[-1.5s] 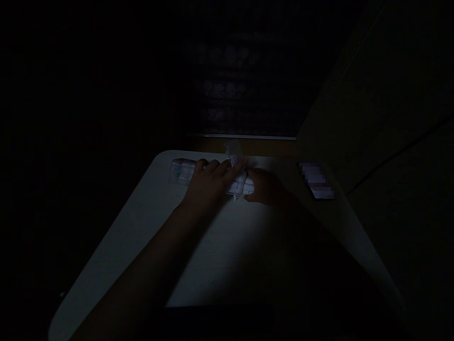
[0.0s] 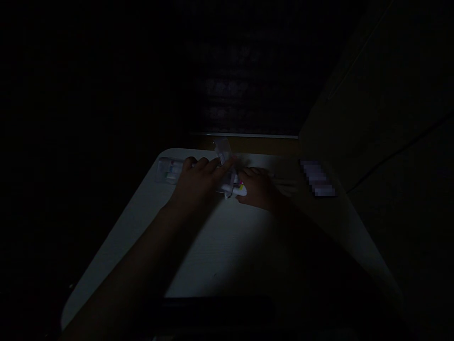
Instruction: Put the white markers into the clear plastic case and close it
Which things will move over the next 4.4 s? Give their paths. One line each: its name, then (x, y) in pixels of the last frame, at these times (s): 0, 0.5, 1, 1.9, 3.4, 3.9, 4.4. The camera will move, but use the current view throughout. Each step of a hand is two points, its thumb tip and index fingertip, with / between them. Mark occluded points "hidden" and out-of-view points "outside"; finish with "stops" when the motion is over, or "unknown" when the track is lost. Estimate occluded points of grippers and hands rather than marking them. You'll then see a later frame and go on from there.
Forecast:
clear plastic case with hinged lid: (194, 174) (190, 174) (190, 175) (157, 172) (185, 149) (199, 153) (205, 154)
left hand: (215, 180)/(234, 158) (212, 181)/(229, 156) (212, 182)/(232, 158) (187, 180)/(204, 154) (205, 161)/(150, 127) (211, 171)/(186, 144) (215, 174)/(200, 155)

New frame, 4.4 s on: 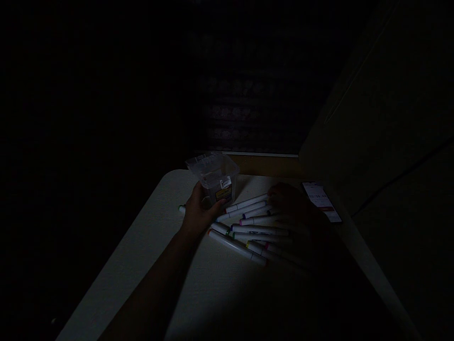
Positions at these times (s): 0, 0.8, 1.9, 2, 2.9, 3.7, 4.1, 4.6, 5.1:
white marker with red ends: (248, 203) (248, 203) (248, 203) (248, 203) (263, 191) (273, 180) (258, 186) (249, 190) (231, 192)
white marker with orange ends: (238, 247) (235, 249) (247, 257) stops
right hand: (266, 200)/(267, 197) (219, 248)/(219, 233) (270, 197)/(270, 192) (270, 196)/(270, 190) (275, 186)/(271, 184) (303, 179)/(296, 168) (275, 187)/(269, 173) (274, 190)/(264, 186) (273, 191)/(265, 186)

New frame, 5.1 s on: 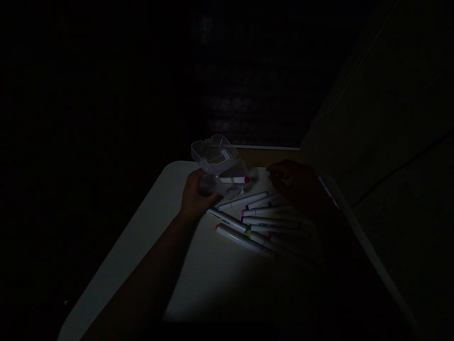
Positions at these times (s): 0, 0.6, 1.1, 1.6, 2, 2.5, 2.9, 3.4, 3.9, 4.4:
white marker with light blue ends: (242, 201) (241, 200) (253, 193) (265, 182) (270, 177) (261, 173) (226, 184) stops
right hand: (272, 177)/(264, 172) (263, 194)/(259, 193) (265, 191)/(263, 192) (278, 169)/(271, 165) (294, 165)/(285, 161) (291, 167)/(282, 166) (275, 176)/(265, 179) (276, 175)/(268, 175) (257, 209)/(247, 207) (250, 211)/(245, 210)

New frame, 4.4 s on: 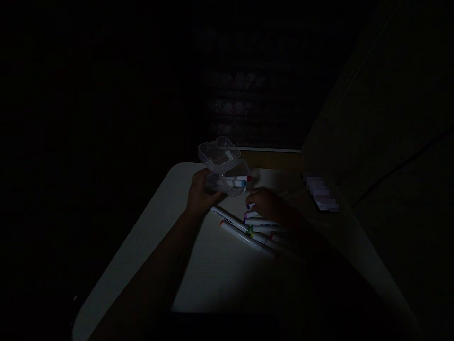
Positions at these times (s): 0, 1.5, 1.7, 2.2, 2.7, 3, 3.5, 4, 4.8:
white marker with dark blue ends: (270, 199) (255, 180) (252, 181) (244, 183) (242, 185) (228, 184) stops
white marker with pink ends: (267, 212) (267, 212) (267, 212) (267, 212) (267, 212) (267, 212) (267, 212) (270, 210) (279, 180)
right hand: (253, 207)/(248, 206) (275, 179)/(266, 169) (268, 183)/(258, 174) (266, 187)/(256, 187) (264, 189)/(255, 188) (264, 189)/(255, 189) (268, 200)/(261, 194) (251, 215)/(246, 214) (294, 176)/(284, 168)

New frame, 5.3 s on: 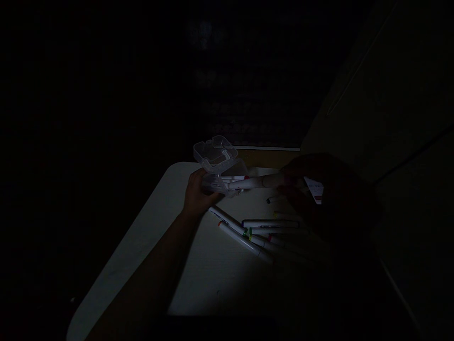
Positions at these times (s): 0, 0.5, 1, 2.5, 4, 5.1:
white marker with pink ends: (259, 182) (249, 186) (242, 189) (220, 189) stops
white marker with purple ends: (271, 224) (271, 224) (271, 224) (270, 222) (277, 199) (252, 173)
right hand: (276, 187)/(256, 179) (266, 189)/(254, 183) (262, 193)/(251, 192) (244, 228)/(243, 226) (277, 193)/(269, 187) (270, 174)/(262, 168)

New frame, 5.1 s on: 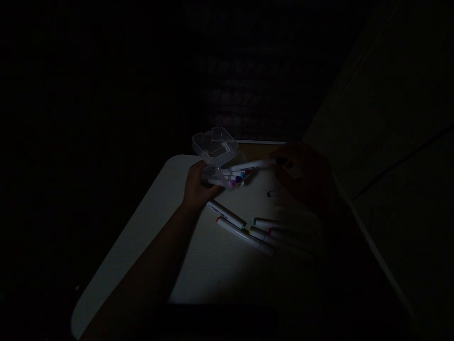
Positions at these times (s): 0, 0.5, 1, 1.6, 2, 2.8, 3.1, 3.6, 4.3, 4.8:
white marker with purple ends: (255, 165) (247, 169) (231, 169) stops
white marker with golden yellow ends: hidden hidden hidden hidden (279, 199) (276, 188) (268, 182) (267, 185) (286, 155) (265, 164)
right hand: (275, 165)/(267, 159) (266, 172)/(257, 169) (265, 195)/(261, 185) (278, 209)/(271, 205) (276, 200)/(271, 201) (277, 168)/(267, 165) (277, 164)/(267, 162) (273, 171)/(265, 164) (304, 151)/(304, 139) (282, 160)/(278, 152)

